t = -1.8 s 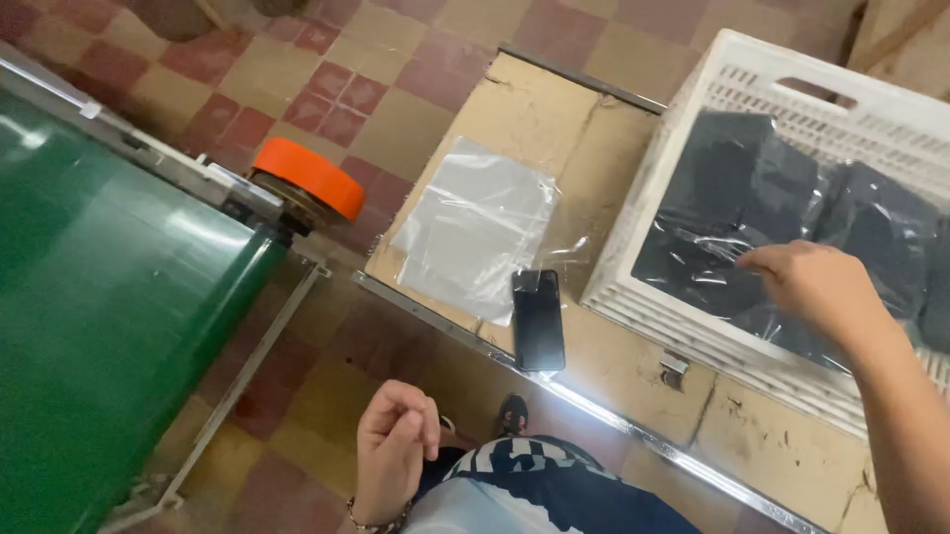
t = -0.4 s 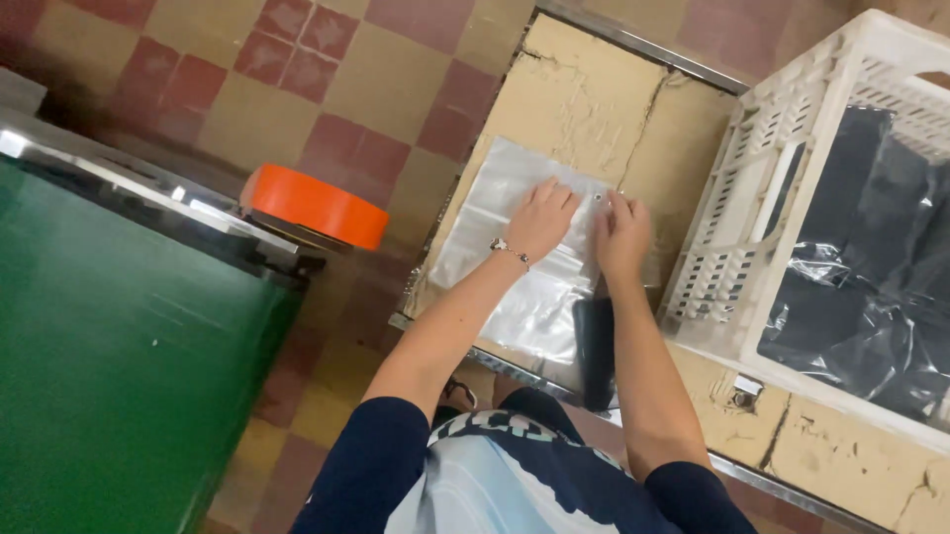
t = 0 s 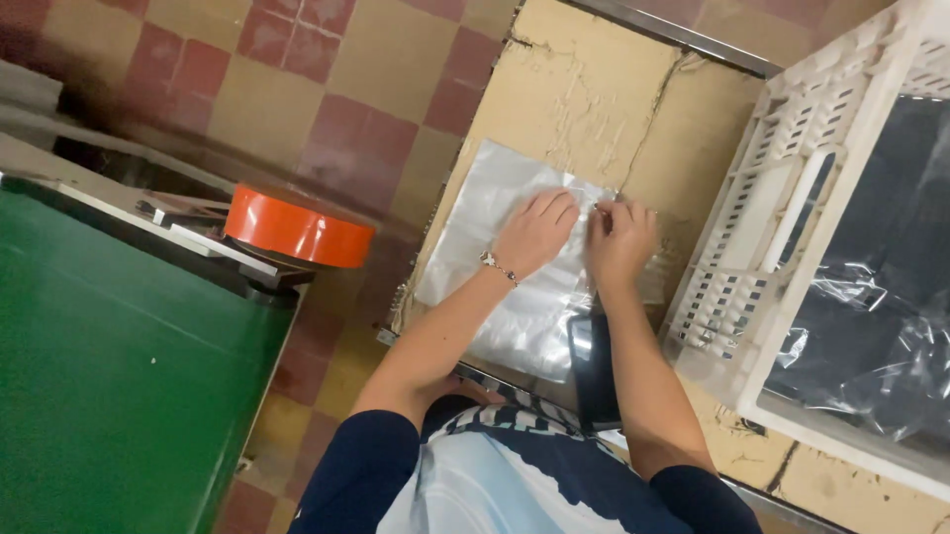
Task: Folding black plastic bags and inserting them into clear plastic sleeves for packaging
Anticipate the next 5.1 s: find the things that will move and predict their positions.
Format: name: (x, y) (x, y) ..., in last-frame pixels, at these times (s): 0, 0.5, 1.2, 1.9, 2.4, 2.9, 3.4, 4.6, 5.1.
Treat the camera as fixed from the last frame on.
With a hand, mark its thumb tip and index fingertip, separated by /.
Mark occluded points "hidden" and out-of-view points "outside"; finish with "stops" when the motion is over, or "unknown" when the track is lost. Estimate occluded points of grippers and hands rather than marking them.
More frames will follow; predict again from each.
clear plastic sleeve: (512, 260) (513, 261) (518, 261) (516, 262) (516, 262) (520, 262) (526, 264) (521, 272) (522, 280)
left hand: (574, 218)/(575, 214) (584, 203)/(583, 198) (574, 218)/(581, 209) (567, 223)/(570, 214) (567, 229)/(568, 221) (564, 228)/(567, 223) (558, 234)/(561, 229) (545, 240)/(543, 244) (550, 245)/(547, 246)
right hand: (596, 215)/(601, 209) (590, 210)/(595, 210) (584, 216)/(595, 200) (573, 220)/(594, 186) (572, 216)/(580, 196) (576, 209)/(579, 207) (570, 213)/(572, 210) (558, 233)/(561, 232) (548, 221)/(557, 230)

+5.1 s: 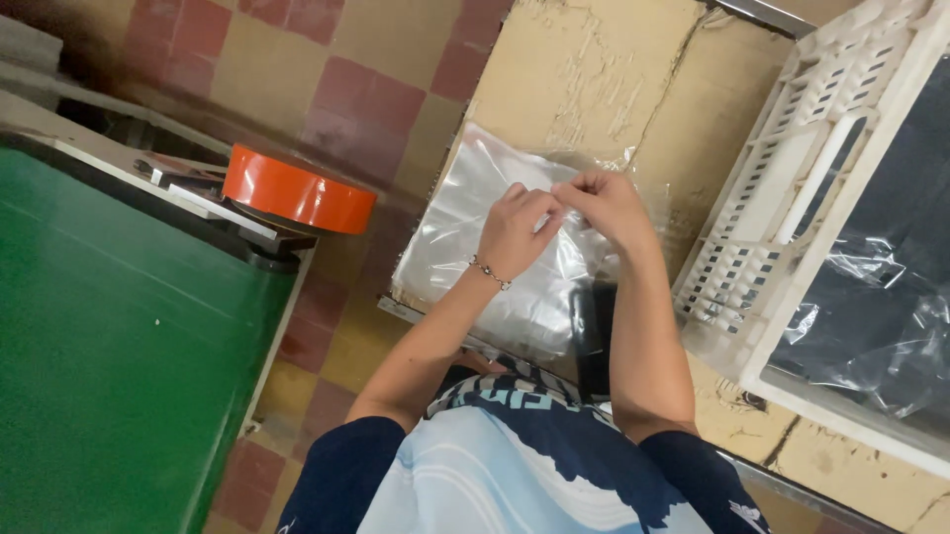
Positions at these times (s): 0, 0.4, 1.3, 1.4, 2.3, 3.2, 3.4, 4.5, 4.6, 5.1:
clear plastic sleeve: (527, 249) (531, 247) (541, 247) (543, 246) (555, 249) (482, 290) (422, 333) hidden hidden hidden
stack of black plastic bags: hidden hidden hidden hidden hidden (36, 413) (36, 413) outside outside (37, 355)
left hand: (557, 215)/(555, 216) (557, 212)/(559, 213) (566, 222)/(560, 219) (562, 223)/(554, 214) (557, 207)/(558, 210) (372, 383)/(372, 361) (262, 427)/(212, 411) (121, 504)/(106, 498) (138, 520)/(117, 513) outside
right hand: (556, 190)/(565, 199) (559, 194)/(562, 192) (566, 185)/(566, 185) (565, 190)/(566, 188) (578, 198)/(575, 191) (487, 231)/(482, 224) (298, 354)/(288, 347) (53, 391)/(30, 391) (98, 391)/(90, 390) (40, 286)/(76, 271)

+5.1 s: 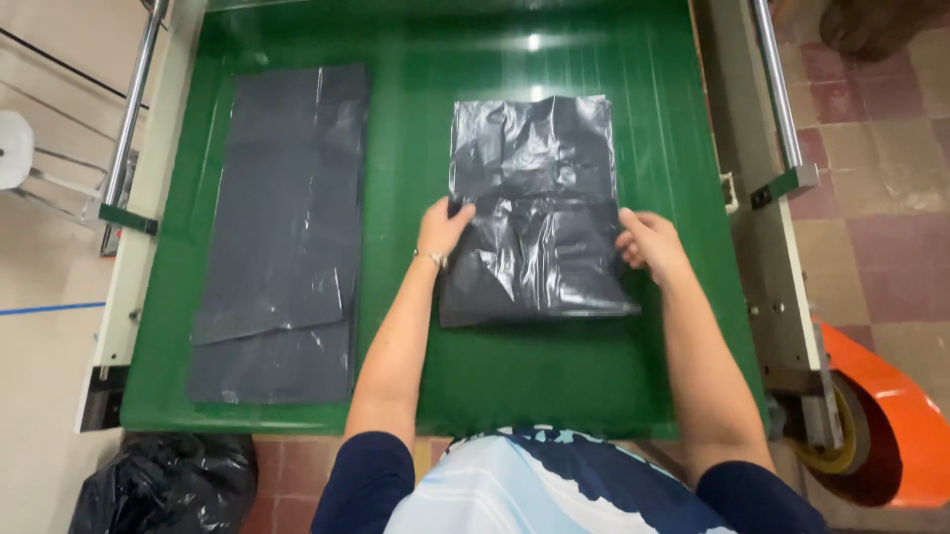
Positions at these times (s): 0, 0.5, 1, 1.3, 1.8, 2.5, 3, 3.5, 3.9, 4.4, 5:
stack of black plastic bags: (534, 215) (534, 217) (534, 243) (535, 268) (539, 260) (537, 268) (538, 269) (549, 268) (560, 299) (551, 301) (585, 293)
left hand: (474, 208)/(467, 207) (461, 218)/(459, 219) (462, 221)/(452, 217) (435, 220)/(441, 217) (549, 234)/(547, 213) (484, 332)/(487, 311) (478, 314)/(475, 314) (511, 344)/(500, 350) (552, 305)/(535, 317) (553, 404)/(532, 399) (529, 263)/(511, 273)
right hand: (621, 209)/(623, 217) (577, 168)/(612, 151) (592, 205)/(591, 203) (608, 291)/(609, 293) (534, 227)/(524, 200) (577, 350)/(574, 299) (584, 314)/(602, 320) (537, 354)/(535, 327) (543, 379)/(546, 350) (546, 391)/(542, 355) (631, 322)/(618, 319)

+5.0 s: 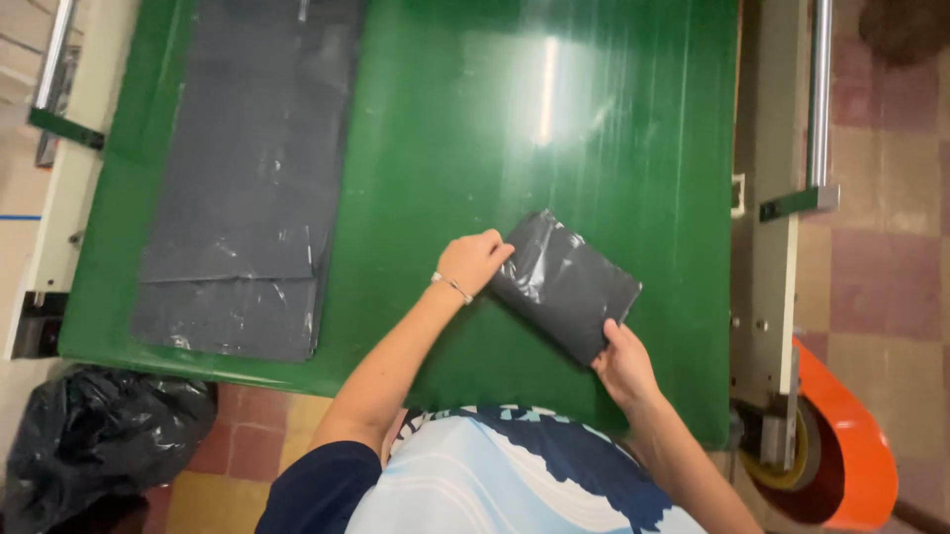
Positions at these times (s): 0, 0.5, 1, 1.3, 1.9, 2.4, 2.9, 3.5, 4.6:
stack of black plastic bags: (249, 171) (249, 171) (271, 182) (231, 193) (200, 206) (235, 185) (213, 183) (197, 230) (291, 167)
left hand: (512, 248)/(492, 255) (559, 285)/(558, 244) (246, 232)/(229, 206) (216, 279)/(216, 274) (188, 330)/(173, 313) (244, 338)/(237, 332) (240, 350)/(233, 335) (128, 359)/(124, 350) (190, 166)/(190, 159)
right hand: (606, 321)/(594, 316) (547, 315)/(566, 271) (380, 307)/(374, 283) (264, 267)/(253, 213) (313, 276)/(321, 261) (317, 239)/(353, 247) (281, 254)/(310, 247) (288, 326)/(288, 316) (333, 67)/(360, 61)

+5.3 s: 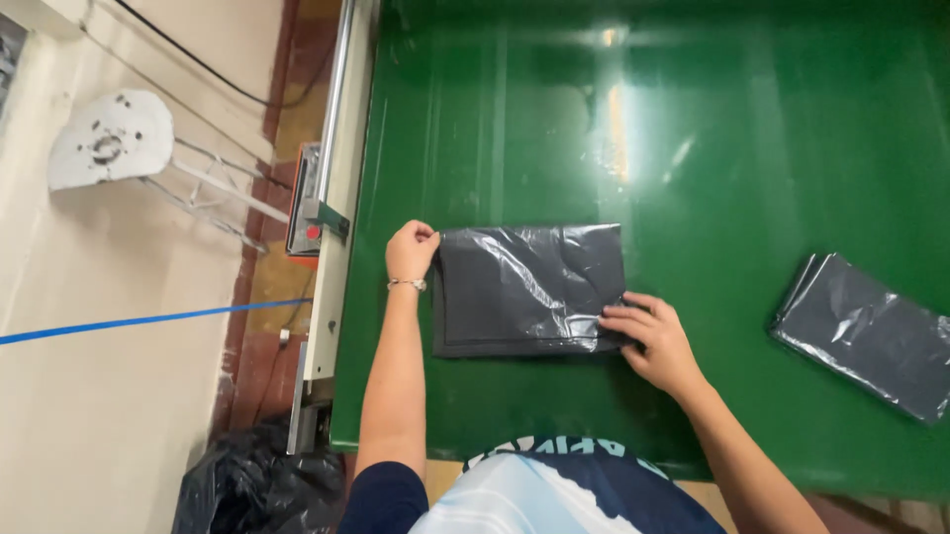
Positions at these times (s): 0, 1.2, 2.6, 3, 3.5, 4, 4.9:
stack of black plastic bags: (867, 335) (867, 335) (867, 335) (853, 337) (829, 321) outside outside
stack of black plastic bags: (530, 291) (543, 309) (859, 409) (873, 332) (843, 317) outside outside
left hand: (437, 236)/(432, 236) (513, 377)/(520, 376) outside/(945, 524) (831, 279)/(808, 284) (849, 280)/(774, 270) outside outside
right hand: (624, 345)/(604, 326) (528, 369)/(533, 355) (798, 395)/(784, 366) (912, 342)/(887, 308) (866, 314)/(872, 279) outside outside

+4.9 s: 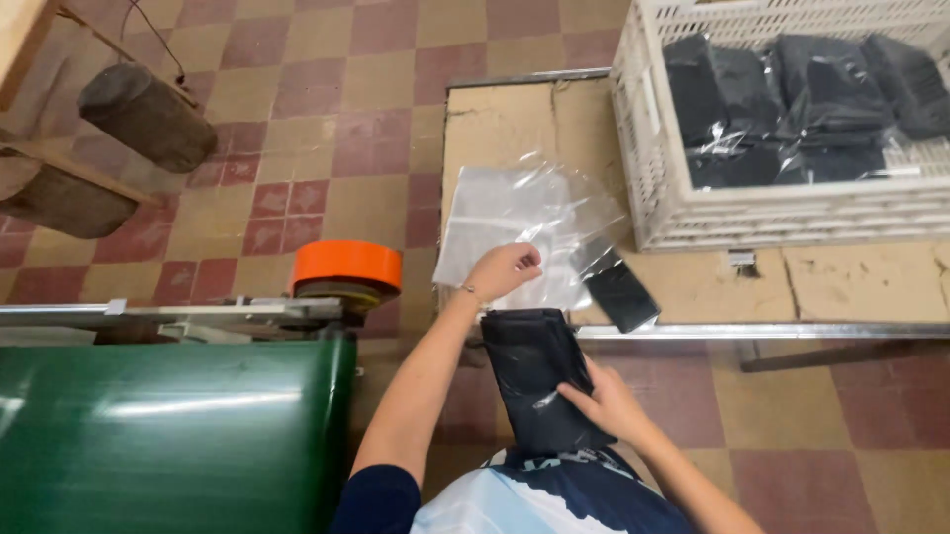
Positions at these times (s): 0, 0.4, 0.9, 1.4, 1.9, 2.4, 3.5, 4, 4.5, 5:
clear plastic sleeve: (531, 237) (535, 211) (495, 152) (236, 327) outside outside outside outside outside outside
stack of black plastic bags: (542, 383) (568, 353) (518, 260) (512, 240) (266, 500) (313, 435) outside outside (255, 530) (284, 519)
stack of black plastic bags: (542, 383) (569, 350) (518, 256) (507, 242) (253, 511) (292, 453) outside outside outside (267, 533)
left hand: (538, 271)/(536, 267) (540, 236)/(538, 251) (460, 162)/(466, 163) (157, 367)/(165, 367) outside outside (186, 531)/(192, 526) outside outside outside
right hand: (562, 387)/(565, 350) (586, 346)/(583, 333) (524, 259)/(529, 251) (511, 247)/(521, 239) (254, 502)/(262, 487) (289, 446)/(299, 431) outside (181, 514)/(223, 493) (214, 489)/(227, 484) (309, 485)/(319, 486)

